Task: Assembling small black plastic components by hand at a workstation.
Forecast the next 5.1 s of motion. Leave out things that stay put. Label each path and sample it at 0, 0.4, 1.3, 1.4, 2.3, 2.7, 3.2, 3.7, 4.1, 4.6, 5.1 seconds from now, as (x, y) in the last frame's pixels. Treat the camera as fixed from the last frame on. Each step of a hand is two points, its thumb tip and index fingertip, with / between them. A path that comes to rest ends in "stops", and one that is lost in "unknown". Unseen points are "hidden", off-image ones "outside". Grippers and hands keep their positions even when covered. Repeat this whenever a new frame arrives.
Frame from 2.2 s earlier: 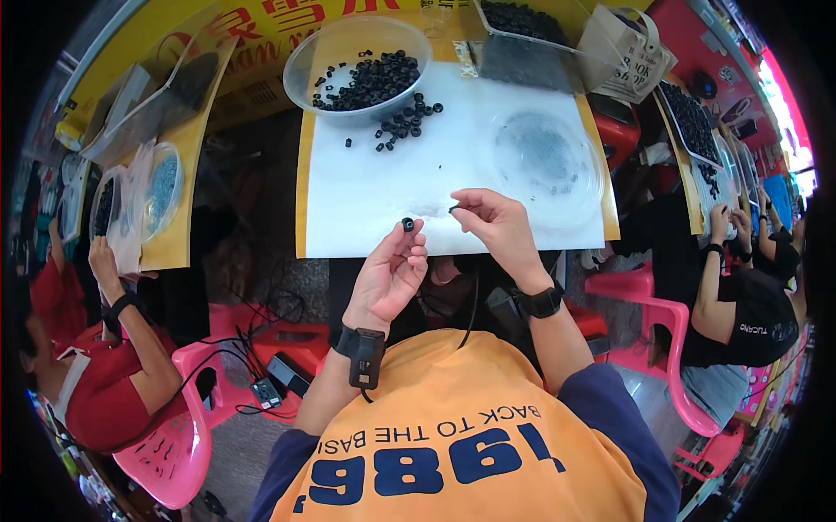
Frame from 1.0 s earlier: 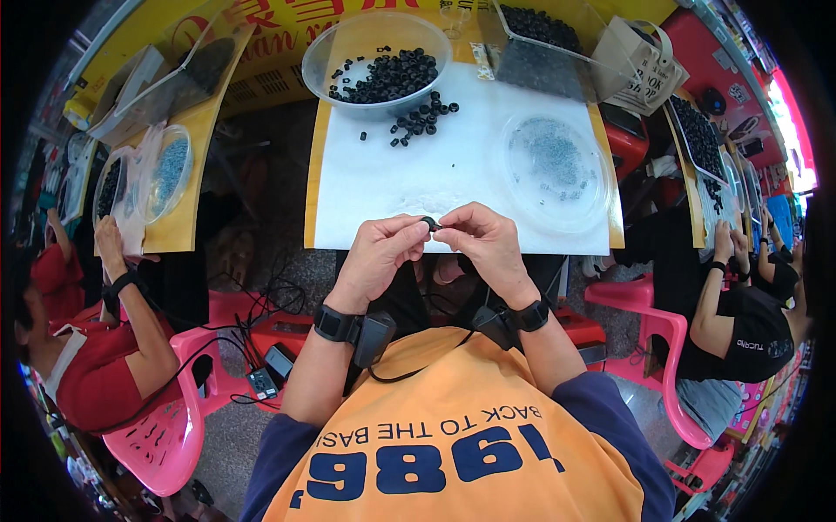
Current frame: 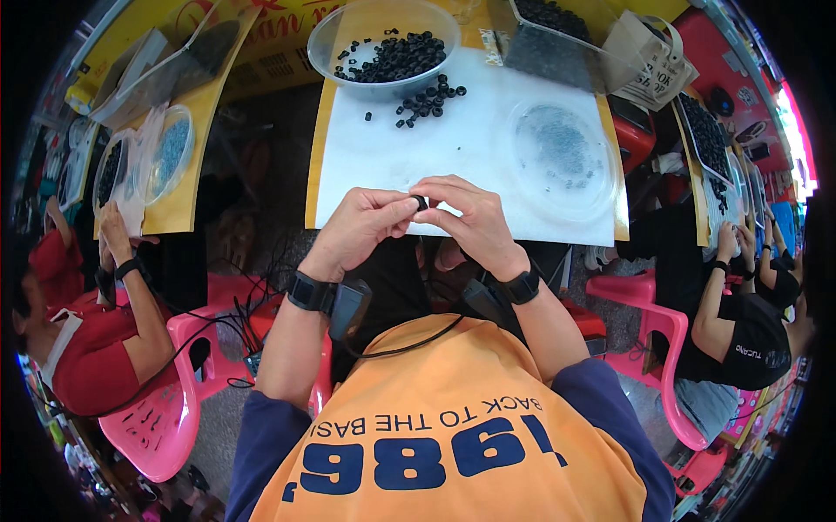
black plastic cap: (419, 202) (385, 198) (404, 210) (406, 213) hidden hidden hidden (404, 190) (415, 207) hidden hidden
left hand: (408, 199)/(420, 205) (371, 191)/(383, 199) (395, 204)/(400, 214) (397, 207)/(402, 217) (408, 197)/(409, 186) (404, 209)/(402, 201) (399, 214)/(404, 207) (390, 182)/(397, 204) (398, 198)/(417, 222) (385, 192)/(412, 195) (398, 197)/(410, 189)
right hand: (419, 213)/(416, 189) (385, 211)/(381, 188) (402, 224)/(398, 199) (403, 228)/(398, 204) (410, 191)/(405, 175) (348, 187)/(332, 155) (356, 191)/(339, 186) (412, 189)/(401, 167) (418, 207)/(412, 194) (473, 71)/(468, 71) (439, 148)/(438, 138)

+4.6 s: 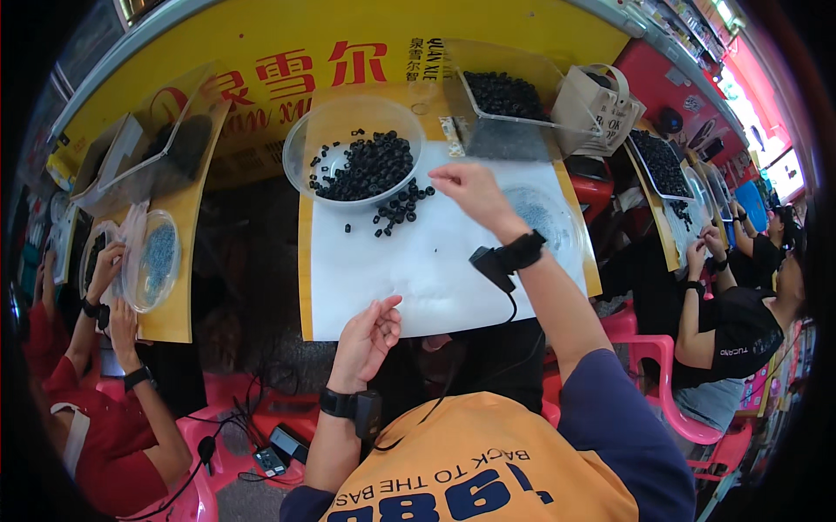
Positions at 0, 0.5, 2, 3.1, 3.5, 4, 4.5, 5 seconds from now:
black plastic cap: hidden (412, 251) (398, 317) (431, 314) (429, 328) (381, 305) (378, 305) (403, 306)
small black plastic insert: hidden hidden hidden hidden hidden (388, 229) (405, 252) (410, 303)
left hand: (372, 299)/(398, 298) (386, 303)/(395, 293) (390, 312)/(396, 304) (422, 317)/(426, 300) (418, 328)/(426, 315) (370, 308)/(378, 298) (367, 309)/(373, 300) (389, 311)/(396, 297)
right hand: (440, 171)/(435, 169) (418, 254)/(415, 243) (532, 261)/(532, 257) (449, 314)/(444, 304) (434, 329)/(423, 309) (394, 235)/(389, 224) (406, 258)/(402, 249) (417, 305)/(410, 297)

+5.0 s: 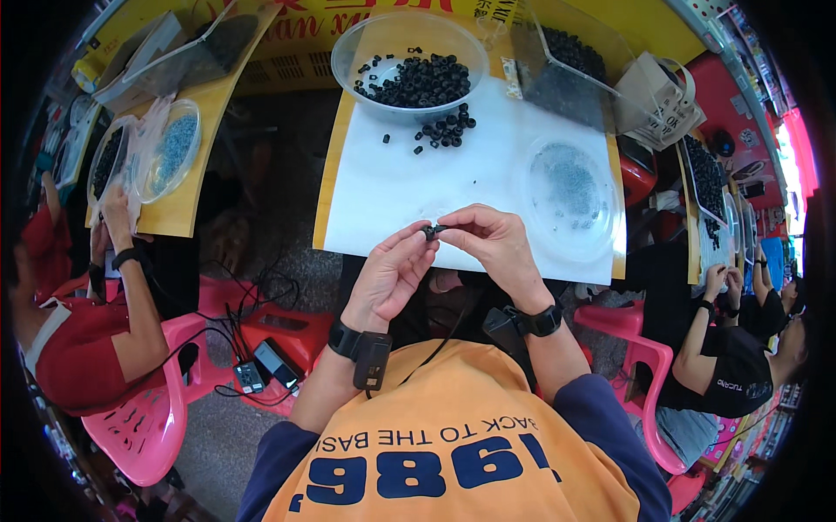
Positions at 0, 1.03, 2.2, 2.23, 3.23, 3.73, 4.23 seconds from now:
black plastic cap: (428, 232) (430, 233) (426, 231) (427, 231) (433, 250) (409, 217) (421, 224)
left hand: (414, 233)/(423, 221) (416, 234)/(424, 221) (417, 232)/(422, 214) (418, 232)/(423, 213) (419, 244)/(431, 250) (404, 220)/(411, 219) (419, 231)/(418, 220)
right hand: (446, 232)/(440, 222) (452, 231)/(443, 222) (435, 238)/(431, 228) (436, 240)/(431, 228) (431, 263)/(421, 239) (416, 230)/(407, 209) (433, 226)/(424, 213)

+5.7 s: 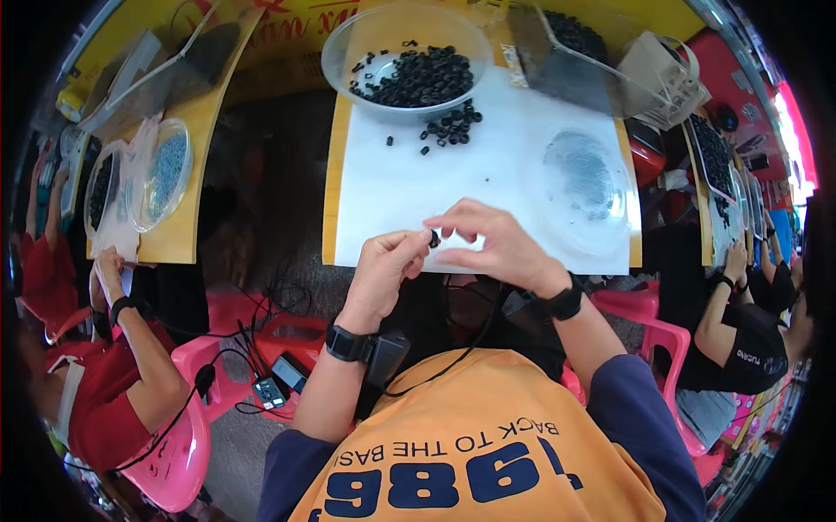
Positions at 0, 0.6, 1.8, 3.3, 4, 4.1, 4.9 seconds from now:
black plastic cap: (432, 239) (569, 51) hidden hidden hidden hidden hidden
left hand: (424, 231)/(429, 250) (427, 244)/(454, 247) (447, 241)/(454, 233) (442, 247)/(447, 236) stops
right hand: (445, 241)/(431, 221) (564, 74)/(553, 66) (497, 252)/(493, 227) (566, 198)/(564, 194) (577, 181)/(572, 182) (578, 180)/(573, 182) (565, 220)/(567, 210)

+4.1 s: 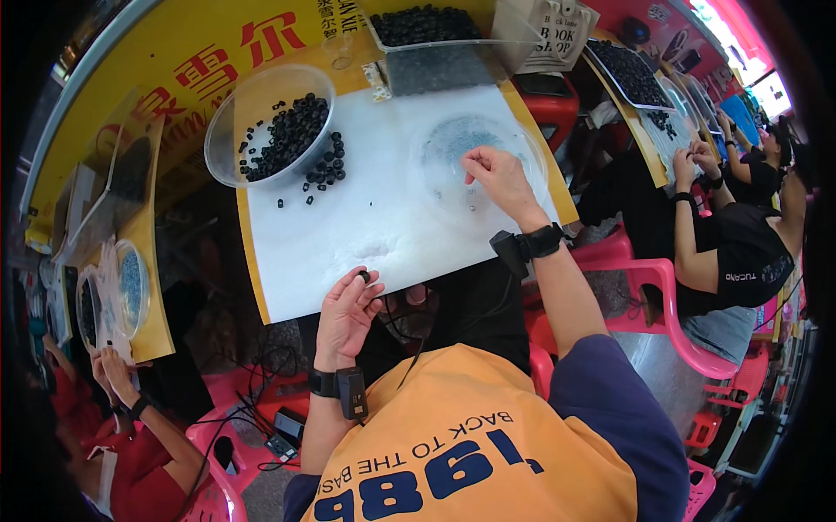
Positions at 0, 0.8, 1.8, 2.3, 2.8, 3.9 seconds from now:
black plastic cap: (364, 277) (364, 277) (372, 282) (336, 277) (323, 274) (346, 270)
small black plastic insert: hidden hidden hidden hidden (330, 218) (347, 269)
left hand: (355, 277)/(360, 267) (356, 279)/(361, 267) (362, 285)/(370, 267) (325, 281)/(334, 265) (311, 281)/(317, 263) (332, 277)/(336, 260)
right hand: (466, 163)/(465, 165) (470, 206)/(467, 195) (379, 281)/(381, 273) (330, 223)/(320, 218) (335, 219)/(325, 212) (351, 274)/(344, 265)

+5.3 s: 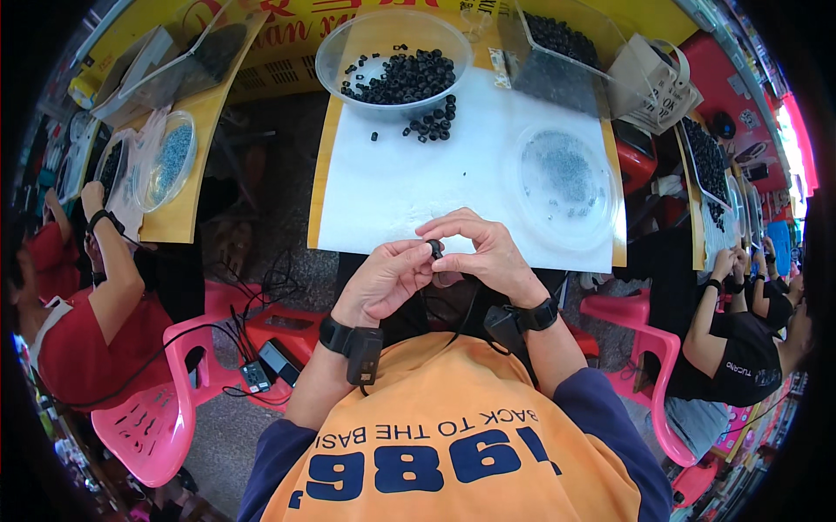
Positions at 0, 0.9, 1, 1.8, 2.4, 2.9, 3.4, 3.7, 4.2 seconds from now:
black plastic cap: (435, 248) (400, 203) hidden hidden hidden hidden hidden hidden hidden
black plastic cap: hidden hidden hidden hidden hidden (442, 137) (426, 220) (424, 232) (439, 229)
left hand: (421, 244)/(432, 244) (397, 212)/(395, 203) (393, 214)/(392, 206) (390, 219)/(386, 209) (414, 219)/(426, 220) (405, 233)/(415, 232) (408, 214)/(420, 208) (412, 226)/(422, 217) (428, 231)/(434, 215)
right hand: (436, 264)/(425, 237) (399, 205)/(393, 184) (355, 190)/(349, 163) (351, 184)/(335, 167) (494, 103)/(488, 91) (442, 143)/(442, 133) (433, 227)/(426, 209) (532, 183)/(532, 178) (506, 197)/(506, 191)

